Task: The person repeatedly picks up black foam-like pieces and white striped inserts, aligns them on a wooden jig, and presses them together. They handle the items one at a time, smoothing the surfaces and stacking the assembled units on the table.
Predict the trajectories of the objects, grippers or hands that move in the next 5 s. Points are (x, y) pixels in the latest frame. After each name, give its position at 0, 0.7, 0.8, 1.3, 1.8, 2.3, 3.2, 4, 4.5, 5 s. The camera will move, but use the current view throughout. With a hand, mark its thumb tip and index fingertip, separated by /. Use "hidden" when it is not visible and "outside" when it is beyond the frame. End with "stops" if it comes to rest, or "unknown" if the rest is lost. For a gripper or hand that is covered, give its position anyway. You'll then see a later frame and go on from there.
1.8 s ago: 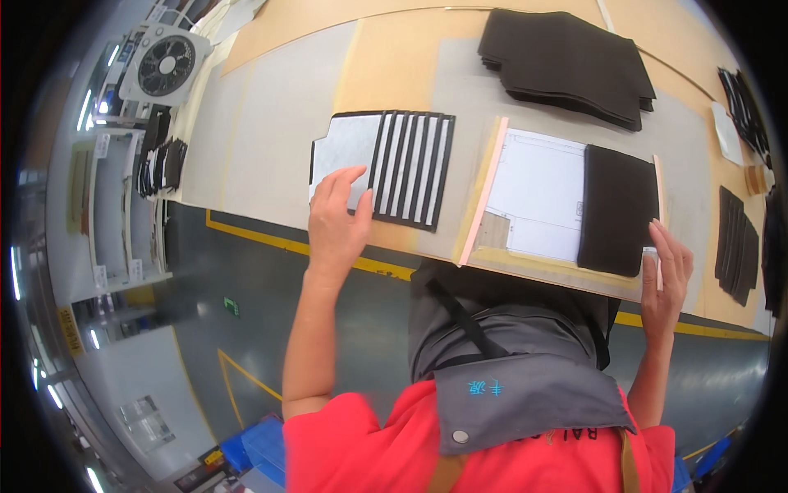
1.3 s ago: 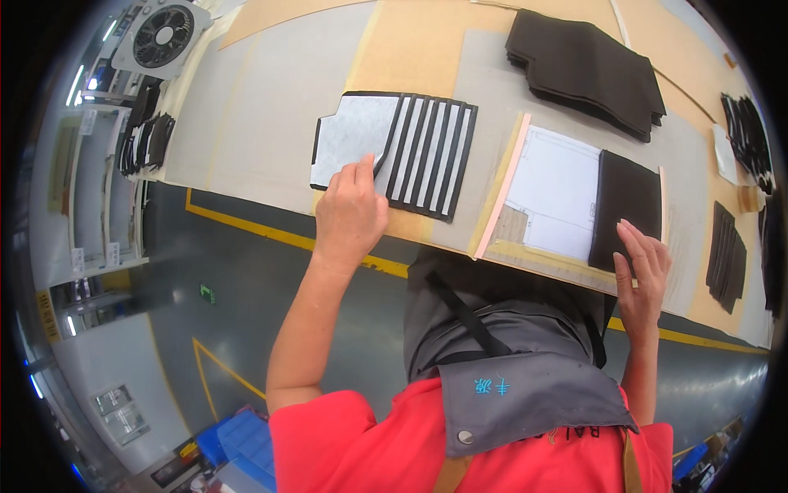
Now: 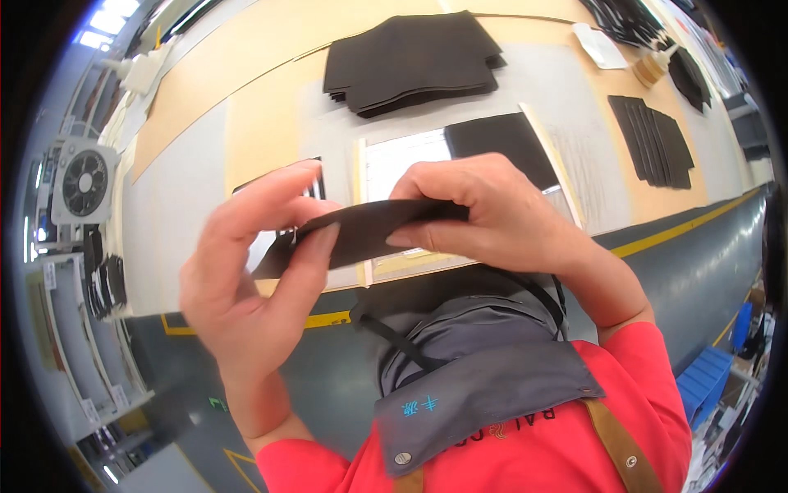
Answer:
black notched panel with white backing: (351, 234) (431, 229) (436, 219) (400, 189) (401, 186) (407, 188) stops
left hand: (329, 242)/(264, 153) (436, 239)/(425, 207) (439, 231)/(423, 201) (388, 194)/(378, 178) (390, 188)/(380, 176) (398, 189)/(391, 182) (402, 189)/(395, 182) (402, 191)/(392, 183) stops
right hand: (421, 254)/(392, 214) (488, 234)/(495, 219) (488, 230)/(494, 213) (507, 237)/(504, 194) stops

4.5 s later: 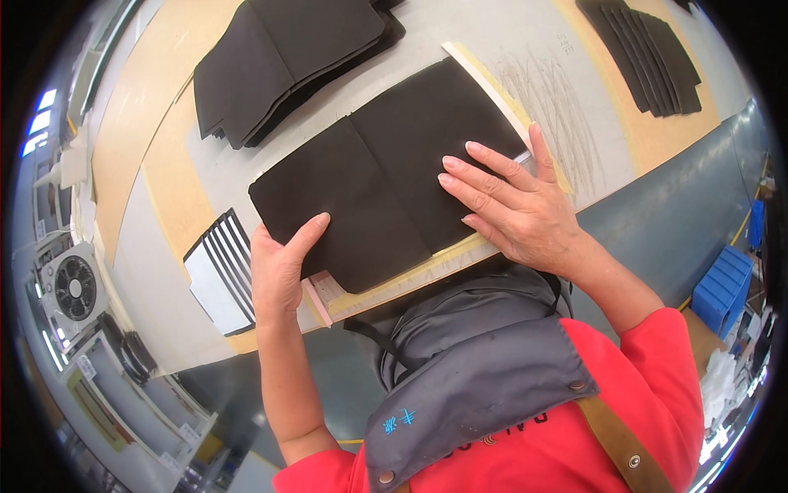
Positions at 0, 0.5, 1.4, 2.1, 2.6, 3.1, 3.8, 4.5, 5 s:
black notched panel with white backing: (340, 203) (342, 207) (313, 231) (300, 251) (305, 247) (305, 246) (307, 245) (303, 254) (270, 255)
left hand: (324, 215)/(313, 202) (322, 212)/(313, 201) (331, 208)/(319, 190) (320, 226)/(305, 201) (321, 219)/(298, 201) (319, 216)/(293, 199) (316, 219)/(293, 201) (323, 214)/(296, 195) (320, 229)/(297, 210)

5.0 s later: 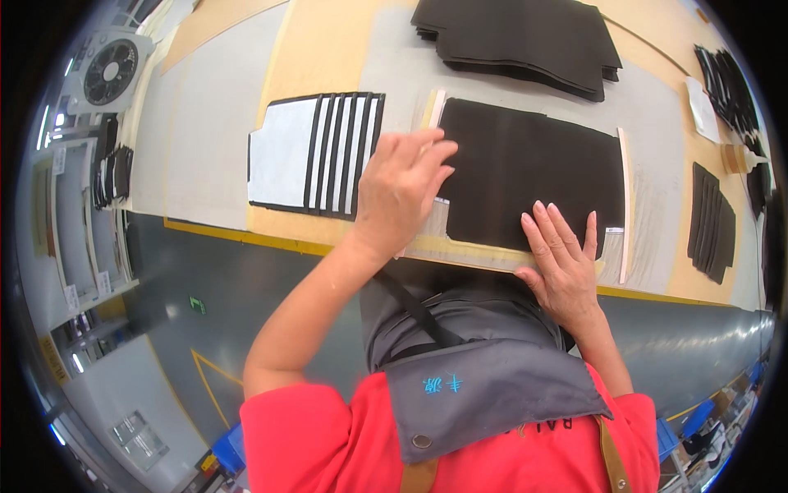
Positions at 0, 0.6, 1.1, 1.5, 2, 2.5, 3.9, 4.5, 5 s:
left hand: (446, 172)/(450, 142) (480, 201)/(496, 176) (510, 217)/(517, 184) (534, 185)/(556, 164) (524, 172)/(540, 146) (519, 168)/(522, 127) (517, 218)/(530, 180) (502, 250)/(512, 229) (502, 236)/(514, 230)

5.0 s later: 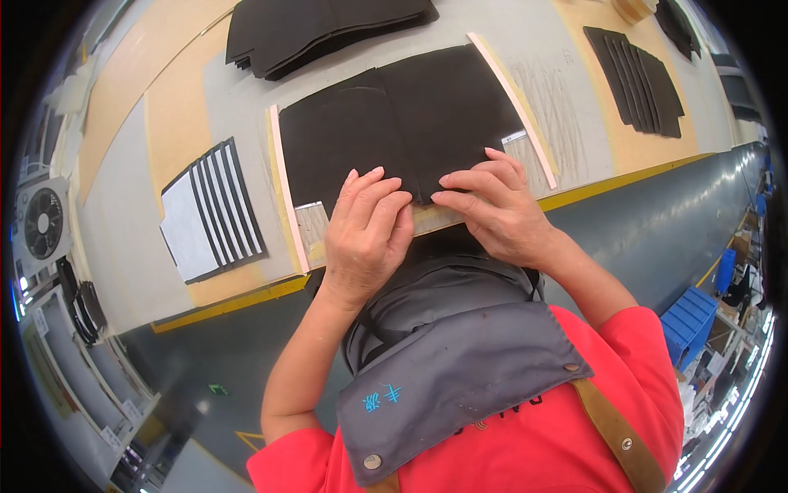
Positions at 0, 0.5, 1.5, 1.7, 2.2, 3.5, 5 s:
left hand: (399, 205)/(404, 194) (402, 206)/(404, 200) (408, 213)/(411, 204) (408, 223)/(418, 207) (420, 247)/(424, 208) (442, 257)/(437, 210) (349, 117)/(371, 74)
right hand: (462, 212)/(438, 198) (460, 218)/(437, 203) (456, 221)/(437, 204) (455, 222)/(437, 205) (460, 216)/(436, 194) (405, 137)/(387, 101) (405, 128)/(388, 106)

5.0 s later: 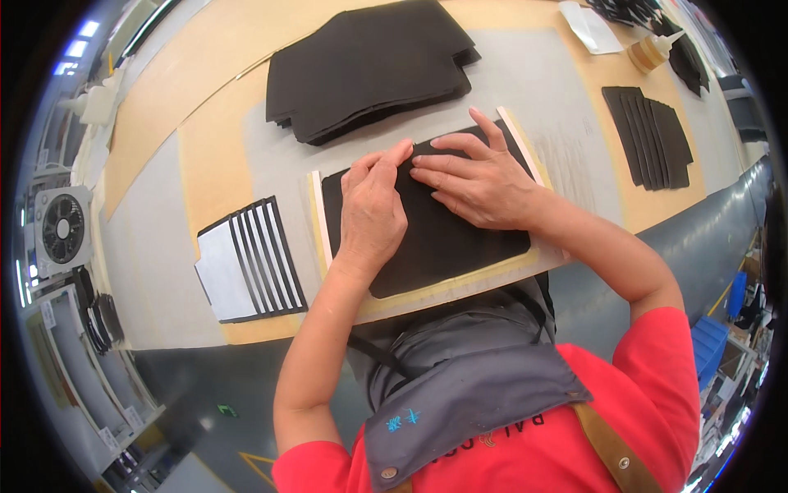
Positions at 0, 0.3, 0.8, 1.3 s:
left hand: (385, 183)/(407, 144) (397, 180)/(416, 151) (411, 186)/(419, 155) (414, 198)/(414, 155)
right hand: (436, 196)/(421, 175) (444, 205)/(423, 192) (476, 282)/(448, 266) (467, 261)/(453, 221)

